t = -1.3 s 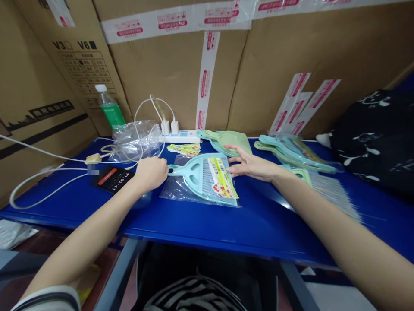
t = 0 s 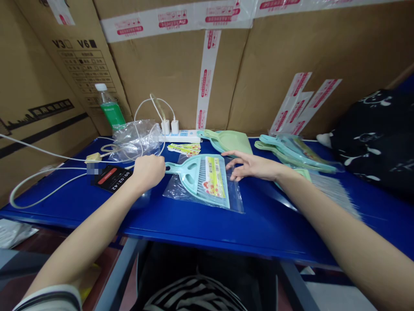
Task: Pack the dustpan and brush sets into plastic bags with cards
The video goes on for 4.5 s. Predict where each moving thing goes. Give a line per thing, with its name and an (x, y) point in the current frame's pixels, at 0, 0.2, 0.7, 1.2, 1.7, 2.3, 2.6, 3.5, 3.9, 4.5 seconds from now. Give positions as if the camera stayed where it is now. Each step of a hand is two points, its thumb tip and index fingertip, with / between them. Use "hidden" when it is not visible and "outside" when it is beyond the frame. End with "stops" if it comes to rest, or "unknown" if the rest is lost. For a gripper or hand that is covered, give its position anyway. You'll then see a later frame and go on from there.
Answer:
light blue dustpan and brush set with card: (201, 178) (199, 179) (201, 184) (203, 185) (205, 187) (206, 190) (208, 190) (211, 189) (211, 188) (210, 183)
clear plastic bag: (204, 182) (208, 186) (210, 192) (211, 193) (213, 198) (214, 203) (216, 204) (215, 203) (215, 202) (212, 193)
left hand: (159, 164)/(157, 168) (158, 163)/(156, 167) (161, 162)/(158, 165) (183, 173)/(175, 177) (190, 188)/(179, 181) (183, 177)/(174, 184) (180, 180)/(172, 187) (184, 182)/(176, 186) (186, 185)/(180, 185) (183, 174)/(174, 185)
right hand: (230, 177)/(217, 156) (235, 179)/(221, 160) (237, 176)/(238, 173) (224, 166)/(219, 167) (238, 180)/(240, 178) (239, 193)/(252, 191) (236, 191)/(250, 190) (244, 207)/(257, 202) (243, 209)/(256, 203) (239, 203)/(254, 199)

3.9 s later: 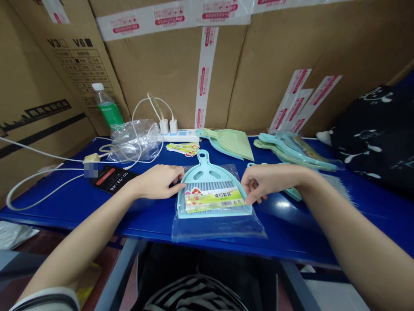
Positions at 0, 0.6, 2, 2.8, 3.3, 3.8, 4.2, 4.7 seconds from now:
light blue dustpan and brush set with card: (210, 187) (209, 182) (209, 183) (209, 178) stops
clear plastic bag: (214, 201) (211, 193) (211, 193) (210, 188) stops
left hand: (185, 185)/(178, 185) (182, 174)/(173, 185) (180, 179)/(173, 186) (179, 174)/(175, 181) (191, 190)/(194, 192) (191, 198)/(190, 204) (193, 201)/(187, 206) (188, 228)/(190, 205)
right hand: (242, 208)/(256, 203) (238, 203)/(253, 198) (240, 202)/(253, 198) (237, 197)/(251, 194) (234, 201)/(238, 192) (221, 207)/(227, 206) (219, 199)/(222, 201) (220, 198)/(213, 201)

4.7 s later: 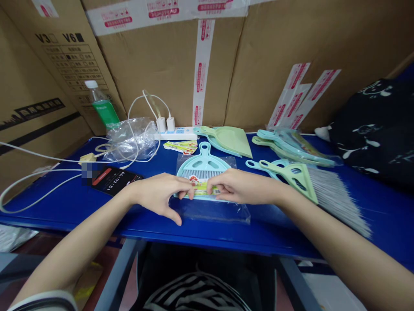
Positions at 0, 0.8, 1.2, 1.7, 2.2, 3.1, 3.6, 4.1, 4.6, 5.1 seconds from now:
left hand: (186, 227)/(188, 205) (183, 202)/(186, 209) (186, 200)/(186, 209) (185, 201)/(192, 209) (191, 194)/(191, 206) (182, 196)/(188, 204) (184, 194)/(190, 202) (185, 194)/(186, 203) (188, 192)/(186, 202) (188, 190)/(189, 198)
right hand: (218, 197)/(211, 199) (219, 200)/(208, 203) (219, 201)/(208, 203) (220, 201)/(208, 204) (215, 194)/(218, 205) (224, 198)/(231, 208) (220, 203)/(221, 207) (215, 203)/(203, 206) (217, 200)/(206, 203) (228, 195)/(230, 201)

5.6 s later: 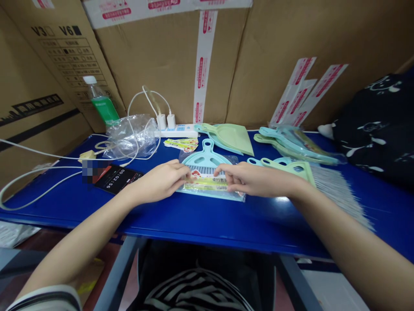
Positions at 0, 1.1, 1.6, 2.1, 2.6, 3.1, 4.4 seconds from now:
left hand: (187, 179)/(188, 184) (184, 184)/(179, 187) (183, 181)/(180, 185) (181, 179)/(184, 178) (180, 177)/(188, 175) (181, 178)/(202, 180) (178, 176)/(193, 181)
right hand: (224, 188)/(215, 182) (228, 186)/(218, 182) (227, 186)/(221, 181) (232, 183)/(224, 181) (233, 183)/(224, 181) (233, 182)/(222, 181) (241, 179)/(227, 188)

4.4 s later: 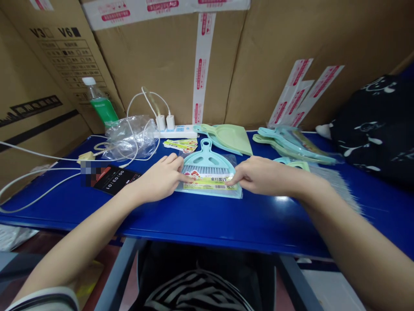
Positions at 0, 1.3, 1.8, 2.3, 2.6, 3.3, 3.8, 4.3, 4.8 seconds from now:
left hand: (178, 177)/(193, 181) (176, 175)/(179, 171) (174, 176)/(179, 172) (177, 175)/(179, 173) (177, 177)/(179, 174) (174, 174)/(178, 174) (184, 176)/(178, 173) (189, 181)/(199, 180) (180, 178)/(195, 183)
right hand: (241, 179)/(226, 189) (237, 179)/(235, 178) (237, 179)/(232, 175) (232, 175)/(233, 176) (237, 178)/(232, 176) (234, 172)/(234, 175) (213, 176)/(220, 172) (212, 176)/(210, 179) (217, 183)/(226, 191)

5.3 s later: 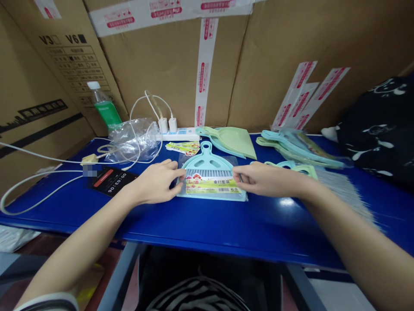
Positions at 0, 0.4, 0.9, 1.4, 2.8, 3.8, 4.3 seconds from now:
right hand: (238, 182)/(243, 185) (239, 187)/(232, 177) (240, 187)/(233, 177) (241, 187)/(233, 175) (240, 187)/(233, 175) (233, 180)/(232, 172) (234, 185)/(233, 176)

